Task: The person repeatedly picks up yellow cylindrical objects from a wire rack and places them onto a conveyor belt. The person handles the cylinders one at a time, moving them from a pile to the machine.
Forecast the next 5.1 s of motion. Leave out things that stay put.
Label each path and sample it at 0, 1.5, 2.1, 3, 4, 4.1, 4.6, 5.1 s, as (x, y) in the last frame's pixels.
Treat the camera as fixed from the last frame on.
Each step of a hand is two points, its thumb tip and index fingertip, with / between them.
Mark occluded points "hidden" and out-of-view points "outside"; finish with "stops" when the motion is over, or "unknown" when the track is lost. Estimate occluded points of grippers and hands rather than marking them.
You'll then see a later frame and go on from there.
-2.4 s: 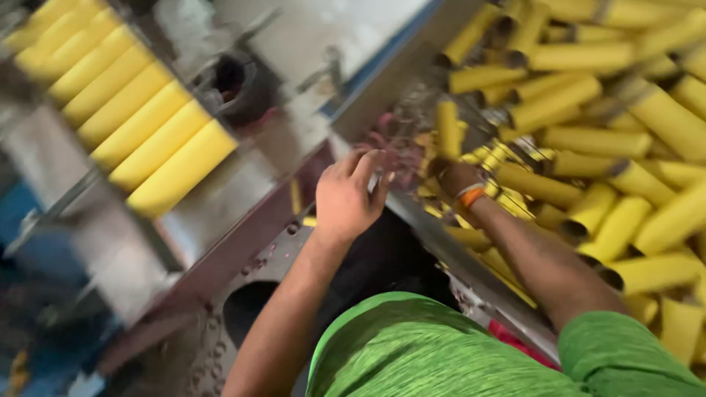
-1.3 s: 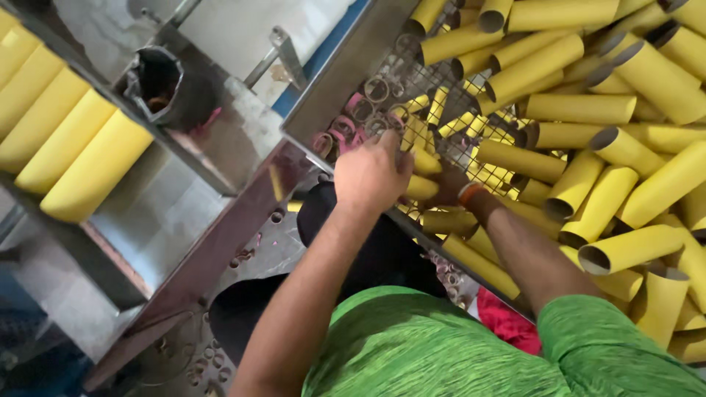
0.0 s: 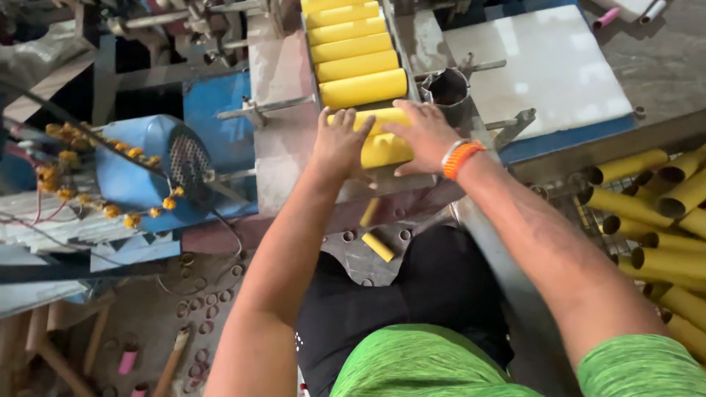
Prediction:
pair of yellow tubes: (373, 136) (375, 62) stops
pair of yellow tubes: hidden (699, 259) outside (450, 136) (371, 77) stops
pair of yellow tubes: hidden hidden hidden hidden (587, 245) (587, 245) (583, 252) (585, 268)
left hand: (372, 182)/(371, 110) (612, 259)/(599, 238) (625, 254)/(608, 238) (478, 190)/(487, 95) (602, 258)/(605, 227) (602, 254)/(594, 229) (610, 252)/(598, 229) (613, 245)/(601, 212)
right hand: (397, 173)/(386, 128) (628, 246)/(635, 240) (640, 251)/(664, 238) (497, 144)/(494, 127) (582, 274)/(613, 258) (580, 278)/(604, 253) (604, 224)/(612, 220) (577, 239)/(585, 227)

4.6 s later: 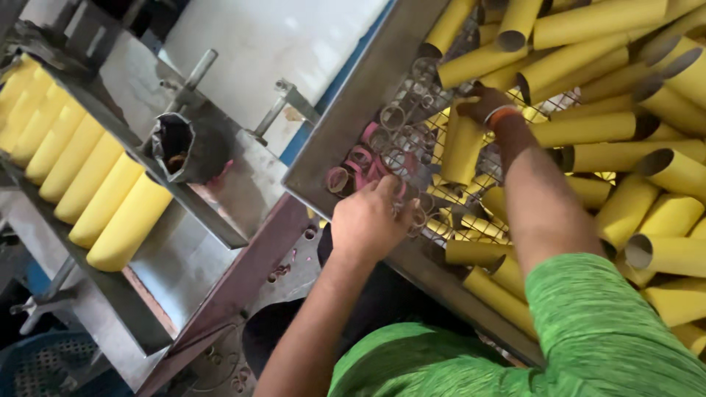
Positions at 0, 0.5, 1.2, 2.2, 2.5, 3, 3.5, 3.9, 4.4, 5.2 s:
pair of yellow tubes: (463, 143) (436, 202) (161, 239) (93, 213) stops
pair of yellow tubes: hidden hidden hidden hidden hidden (559, 218) (216, 199) (179, 234) (154, 254) (99, 237)
left hand: (417, 204)/(396, 186) (413, 197)/(388, 164) (199, 275)/(120, 220) (442, 240)/(430, 187) (437, 223)/(422, 192) (443, 230)/(426, 187) (264, 286)/(94, 257) (205, 274)/(130, 234) (219, 254)/(159, 224) (437, 228)/(422, 188)
right hand: (459, 106)/(470, 90) (429, 159)/(432, 138) (166, 233)/(149, 209) (487, 201)/(487, 167) (486, 206)/(476, 176) (540, 174)/(532, 169) (246, 156)/(241, 140) (168, 217)/(184, 207) (507, 175)/(514, 158) (515, 174)/(516, 166)

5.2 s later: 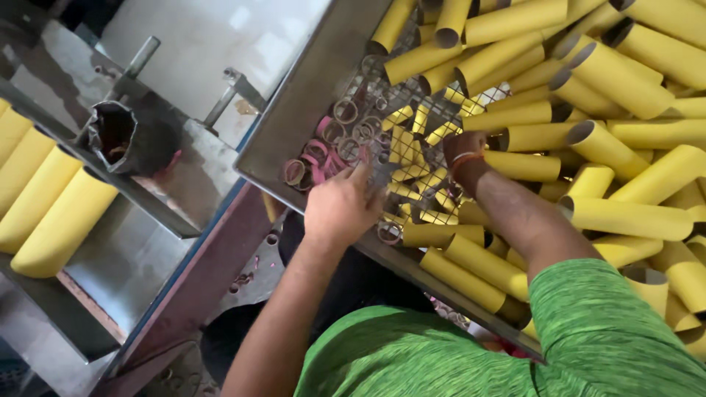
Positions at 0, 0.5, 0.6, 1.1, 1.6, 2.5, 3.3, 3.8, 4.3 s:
pair of yellow tubes: hidden (415, 136) (344, 139) (111, 269) (47, 247) (47, 247) (47, 247) (47, 247) hidden
pair of yellow tubes: hidden hidden hidden hidden hidden hidden (124, 277) (83, 292) (58, 251)
left hand: (382, 193)/(366, 156) (378, 204)/(342, 152) (356, 228)/(291, 156) (164, 281)/(79, 224) (179, 237)/(112, 193) (381, 214)/(363, 181) (188, 290)/(94, 230) (195, 269)/(125, 219) (413, 236)/(398, 202)
right hand: (459, 160)/(460, 153) (448, 94)/(437, 86) (423, 80)/(413, 69) (142, 201)/(117, 205) (425, 155)/(418, 148) (476, 145)/(478, 139) (181, 218)/(150, 219) (412, 155)/(411, 141) (448, 188)/(461, 160)

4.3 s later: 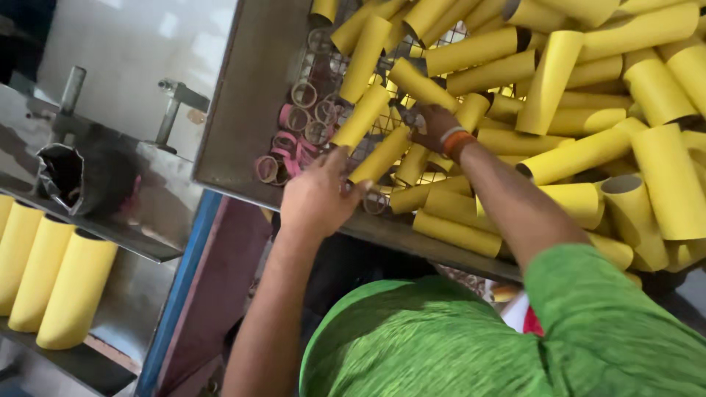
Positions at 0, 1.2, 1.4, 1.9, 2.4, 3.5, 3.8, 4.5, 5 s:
pair of yellow tubes: (371, 138) (255, 122) (141, 251) (104, 282) (29, 286) stops
pair of yellow tubes: hidden hidden hidden hidden hidden hidden hidden (186, 129) (103, 281)
left hand: (367, 186)/(346, 156) (306, 216)/(218, 179) (222, 246)/(93, 213) (159, 305)/(66, 280) (351, 199)/(315, 143) (358, 180)/(341, 156) (359, 179)/(340, 155) (227, 245)/(92, 221) (150, 305)/(47, 284)
right hand: (410, 139)/(416, 107) (306, 61)/(303, 47) (166, 183)/(154, 171) (205, 166)/(202, 154) (437, 127)/(445, 101) (400, 80)/(410, 69) (368, 121)/(380, 94) (217, 63)/(206, 29) (142, 190)/(132, 179)

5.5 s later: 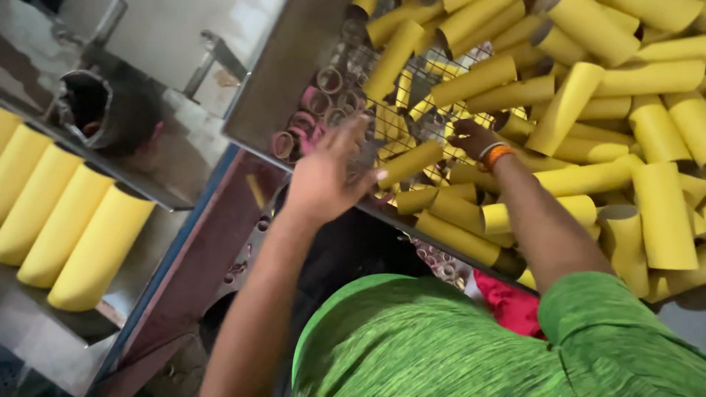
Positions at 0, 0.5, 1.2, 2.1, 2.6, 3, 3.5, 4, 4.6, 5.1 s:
pair of yellow tubes: hidden (477, 99) (340, 48) (138, 122) (98, 233) (115, 228) (41, 215) stops
pair of yellow tubes: hidden hidden hidden hidden hidden hidden hidden (404, 105) (367, 77) (112, 227)
left hand: (377, 178)/(357, 123) (392, 172)/(371, 137) (366, 204)/(354, 173) (114, 271)/(81, 266) (152, 235)/(50, 207) (171, 244)/(92, 208) (369, 173)/(345, 126) (370, 161)/(347, 150) (357, 160)/(324, 121) (191, 224)/(74, 180)
right hand: (446, 142)/(451, 124) (475, 85)/(492, 72) (403, 8)/outside (53, 75)/(26, 74) (90, 172)/(72, 162) (183, 143)/(175, 117) (422, 131)/(433, 107) (412, 72)/(422, 55) (394, 39)/(380, 33) (169, 163)/(136, 162)

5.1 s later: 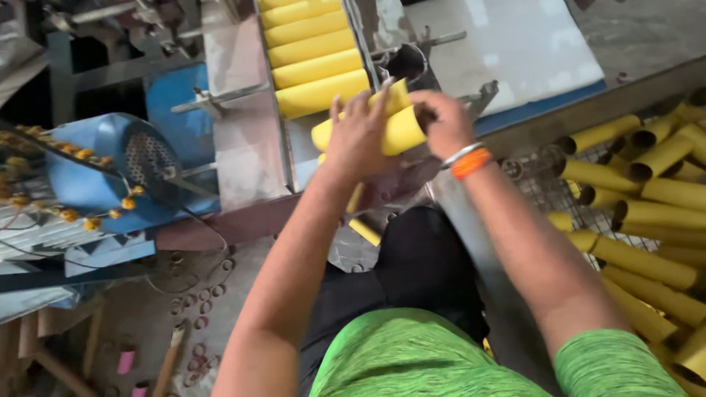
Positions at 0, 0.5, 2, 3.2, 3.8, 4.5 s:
pair of yellow tubes: (367, 125) (330, 131) (346, 75) (346, 75) (346, 75) hidden
pair of yellow tubes: hidden hidden (596, 137) (317, 114) stops
pair of yellow tubes: hidden hidden hidden (543, 279) (502, 268) (605, 141)
left hand: (407, 161)/(390, 82) (381, 160)/(372, 97) (551, 188)/(547, 111) (544, 221)/(558, 170) (562, 228)/(562, 197) (486, 226)/(484, 192)
right hand: (427, 116)/(413, 100) (581, 168)/(583, 160) (657, 134)/(697, 103) (572, 249)/(578, 240) (490, 243)/(483, 230) (679, 145)/(690, 134)

